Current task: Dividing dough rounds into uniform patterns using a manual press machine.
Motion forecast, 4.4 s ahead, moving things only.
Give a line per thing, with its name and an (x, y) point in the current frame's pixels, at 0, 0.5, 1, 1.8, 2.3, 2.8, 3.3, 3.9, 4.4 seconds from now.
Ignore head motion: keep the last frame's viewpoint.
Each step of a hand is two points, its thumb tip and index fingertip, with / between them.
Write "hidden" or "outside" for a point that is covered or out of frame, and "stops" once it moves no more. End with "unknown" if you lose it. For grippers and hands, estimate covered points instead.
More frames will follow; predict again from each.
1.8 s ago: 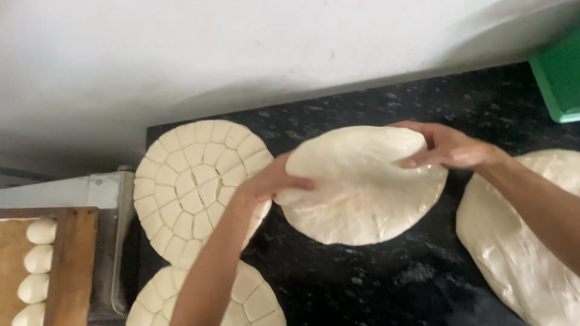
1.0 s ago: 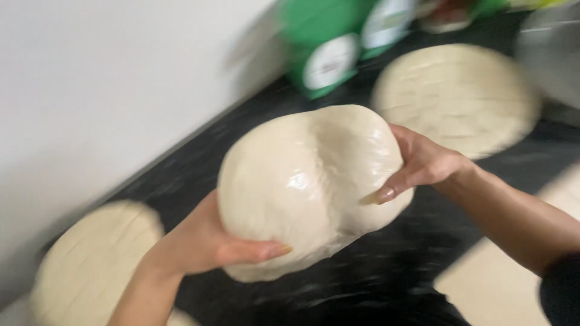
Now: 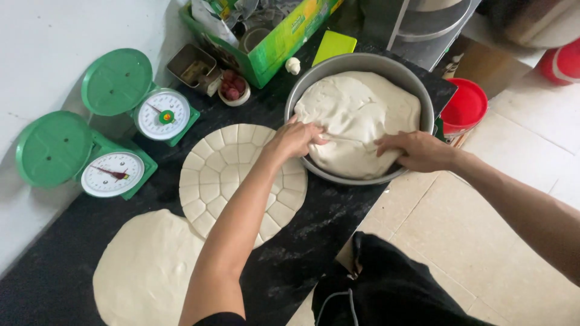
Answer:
large smooth dough round: (356, 122) (354, 125) (355, 123) (352, 118) (350, 118) (358, 123) (355, 122) (367, 137) (365, 148)
round metal pan: (359, 119) (359, 119) (359, 119) (359, 119) (359, 119) (359, 119) (357, 117) (370, 133) (369, 139)
left hand: (304, 145)/(329, 142) (333, 118)/(315, 99) (322, 115)/(304, 100) (314, 151)/(301, 149) (303, 182)/(292, 165) (310, 159)/(292, 159) (300, 110)/(278, 103) (386, 135)/(354, 122) (362, 117)/(348, 97)
right hand: (402, 158)/(381, 155) (338, 107)/(321, 94) (331, 109)/(315, 95) (315, 133)/(296, 122) (328, 161)/(303, 149) (339, 148)/(316, 138) (391, 66)/(383, 54) (339, 82)/(327, 74) (367, 104)/(372, 88)

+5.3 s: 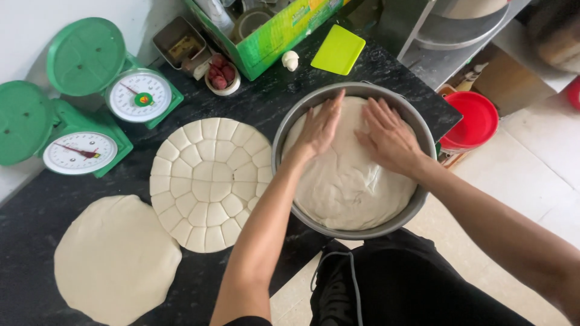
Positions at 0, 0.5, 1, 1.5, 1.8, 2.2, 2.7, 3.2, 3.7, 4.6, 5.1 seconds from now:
left hand: (346, 116)/(345, 95) (341, 125)/(341, 102) (333, 147)/(318, 123) (316, 153)/(314, 135) (295, 150)/(309, 131) (244, 175)/(257, 142) (303, 176)/(284, 159) (303, 247)/(279, 229) (313, 236)/(288, 229) (311, 158)/(288, 144) (349, 240)/(329, 239)
right hand: (358, 135)/(366, 107) (345, 134)/(345, 108) (328, 155)/(324, 124) (324, 197)/(319, 165) (327, 189)/(317, 158) (308, 217)/(291, 191) (316, 177)/(285, 160) (333, 169)/(303, 155) (345, 217)/(311, 205) (348, 116)/(330, 96) (352, 87)/(350, 84)

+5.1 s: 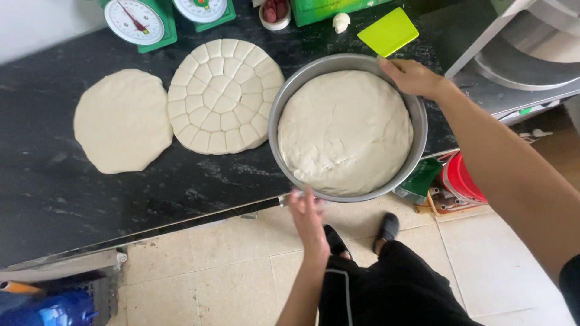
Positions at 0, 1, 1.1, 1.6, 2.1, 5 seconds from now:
large smooth dough round: (344, 132) outside outside (572, 87) hidden hidden
round metal pan: (348, 128) outside outside (545, 92) (520, 36) (520, 36)
left hand: (307, 188)/(295, 188) (548, 156)/(537, 156) (551, 146)/(541, 145) (526, 81)/(488, 78) (446, 106)/(416, 96) unknown
right hand: (380, 63)/(383, 65) outside outside outside outside/(558, 84) outside

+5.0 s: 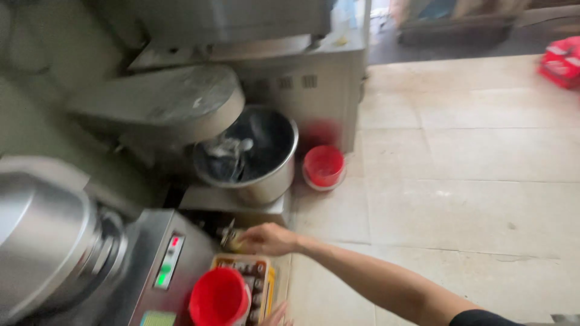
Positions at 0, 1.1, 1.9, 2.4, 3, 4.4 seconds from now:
round metal pan: (107, 246) (107, 246) (122, 284) (126, 282) (121, 284) outside
right hand: (247, 247)/(239, 239) (107, 318)/(107, 308) (130, 247)/(137, 255) (134, 242)/(128, 256) (123, 244)/(128, 249) outside

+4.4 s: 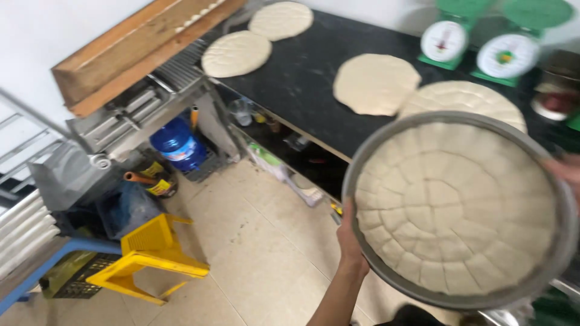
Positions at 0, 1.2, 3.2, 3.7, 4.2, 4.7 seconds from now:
large smooth dough round: (453, 208) hidden (302, 53) stops
flat irregular dough round: (375, 84) (375, 84) (375, 84) (372, 92) (372, 85) (362, 82)
round metal pan: (458, 210) (303, 46) (527, 222) hidden hidden hidden
left hand: (355, 202)/(374, 203) (284, 63)/(297, 58) (410, 74)/(415, 70) (378, 58)/(376, 60) (372, 62)/(376, 56) (353, 58)/(371, 55)
right hand: (548, 183)/(537, 196) (272, 59)/(274, 53) (551, 173)/(546, 174) (403, 61)/(414, 67) (398, 65)/(408, 66) (382, 82)/(384, 80)

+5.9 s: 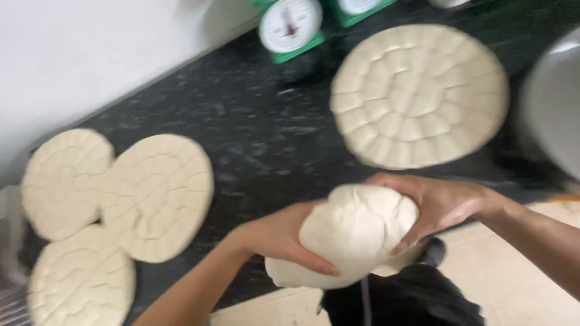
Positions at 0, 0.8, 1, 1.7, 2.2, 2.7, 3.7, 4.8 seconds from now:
flat irregular dough round: (346, 235) outside outside outside outside outside outside outside
left hand: (330, 277)/(357, 220) (575, 165)/outside outside outside outside outside (543, 122)/(501, 117) outside/(536, 151)
right hand: (399, 254)/(353, 193) outside outside outside outside outside (537, 131)/(516, 98) outside/(572, 124)

